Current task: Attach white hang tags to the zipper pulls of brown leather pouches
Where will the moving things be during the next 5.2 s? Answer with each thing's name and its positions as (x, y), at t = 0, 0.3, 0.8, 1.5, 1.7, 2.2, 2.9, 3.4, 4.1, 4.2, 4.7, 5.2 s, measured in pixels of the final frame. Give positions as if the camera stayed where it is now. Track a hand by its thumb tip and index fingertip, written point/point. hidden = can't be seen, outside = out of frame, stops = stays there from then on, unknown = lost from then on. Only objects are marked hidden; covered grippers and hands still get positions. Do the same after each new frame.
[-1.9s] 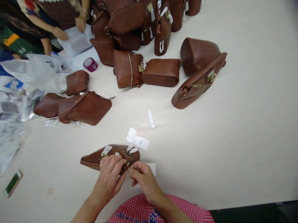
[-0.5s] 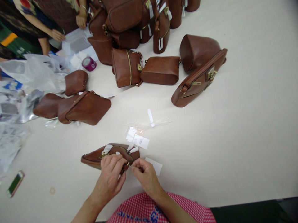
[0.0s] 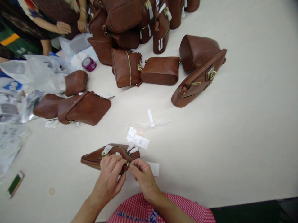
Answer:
brown leather pouch: (110, 157) (110, 158) (109, 160) (107, 161) (105, 162) (104, 166) (101, 169) (99, 170) (97, 171) (96, 170) (95, 173) (90, 178)
white hang tag: (153, 168) (153, 168) (153, 168) (150, 171) (148, 171) (148, 173) (144, 177) (142, 177) (129, 174) (130, 173) (129, 172) (135, 206)
left hand: (123, 169)/(127, 163) (122, 168)/(129, 160) (124, 166)/(122, 170) (118, 184)/(125, 176) (123, 175)/(122, 182) (122, 179)/(118, 186) (117, 187)/(123, 183) (116, 189)/(121, 179) (122, 177)/(122, 183) (121, 175)/(120, 182) (118, 174)/(118, 184) (117, 186)/(117, 193)
right hand: (130, 167)/(130, 170) (129, 168)/(131, 168) (128, 171)/(131, 169) (123, 179)/(128, 174) (121, 182)/(127, 176) (121, 185)/(125, 178) (122, 173)/(122, 178) (118, 174)/(122, 178) (128, 163)/(129, 168) (134, 159)/(133, 164) (132, 174)/(126, 169) (128, 191)/(129, 185)

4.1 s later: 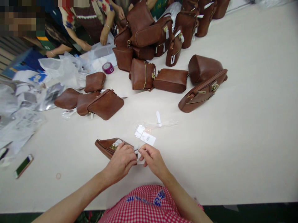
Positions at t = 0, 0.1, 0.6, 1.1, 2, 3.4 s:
white hang tag: (141, 157) (142, 158) (139, 158) (146, 181) (144, 164) (142, 163)
left hand: (136, 159)/(135, 164) (134, 157)/(133, 163) (133, 154)/(132, 162) (134, 162)/(133, 167) (141, 166)/(143, 172) (139, 164)/(141, 169)
right hand: (141, 149)/(141, 154) (146, 147)/(143, 152) (140, 162)/(135, 158) (140, 170)/(140, 167) (145, 161)/(147, 161) (144, 164)/(145, 165)

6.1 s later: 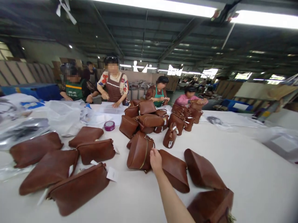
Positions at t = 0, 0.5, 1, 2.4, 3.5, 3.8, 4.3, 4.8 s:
brown leather pouch: (140, 152) (138, 158) outside hidden hidden hidden hidden hidden
right hand: (150, 150)/(149, 148) (146, 147)/(146, 150) outside/(117, 221) unknown

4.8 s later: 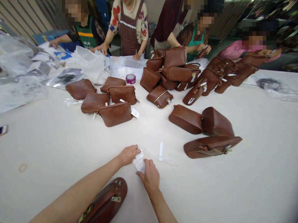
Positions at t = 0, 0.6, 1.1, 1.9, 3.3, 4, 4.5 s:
brown leather pouch: (105, 202) (105, 202) (105, 202) (105, 202) (105, 202) (105, 211) (110, 200)
white hang tag: (141, 166) (144, 186) (156, 190) outside outside (134, 195) (133, 174)
left hand: (134, 157)/(139, 157) (129, 166)/(139, 154) (139, 203)/(146, 192) outside/(155, 215) (143, 217)/outside (115, 203)/(117, 190) (115, 204)/(121, 186)
right hand: (141, 172)/(144, 163) (144, 181)/(146, 178) (157, 177)/(152, 181) outside/(149, 209) (144, 211)/(141, 211) (132, 195)/(130, 204) (130, 185)/(126, 191)

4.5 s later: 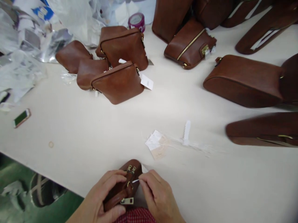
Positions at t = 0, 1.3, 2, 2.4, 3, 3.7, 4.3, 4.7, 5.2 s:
brown leather pouch: (122, 186) (124, 190) (125, 193) (126, 197) (107, 211) (103, 212) outside stops
white hang tag: (144, 170) (147, 175) (147, 176) (145, 183) (141, 186) (137, 213) outside outside outside
left hand: (122, 208)/(130, 183) (123, 192)/(131, 187) (124, 201)/(131, 191) (127, 188)/(137, 192) (134, 201)/(130, 213) (134, 200)/(131, 206) outside outside outside
right hand: (142, 181)/(138, 187) (144, 191)/(141, 198) (141, 194)/(139, 205) (139, 199)/(141, 208) (134, 215)/(134, 216) (143, 204)/(145, 196) outside/(147, 211) (154, 222)/(149, 215) outside/(151, 218)

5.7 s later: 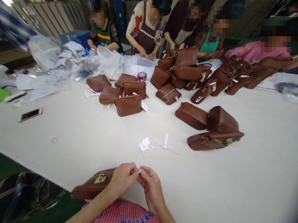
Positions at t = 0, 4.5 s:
white hang tag: (140, 171) (148, 76)
brown leather pouch: (169, 94) (150, 107)
left hand: (138, 170)/(135, 178) (130, 125)/(131, 122)
right hand: (141, 170)/(141, 169) (157, 111)/(157, 112)

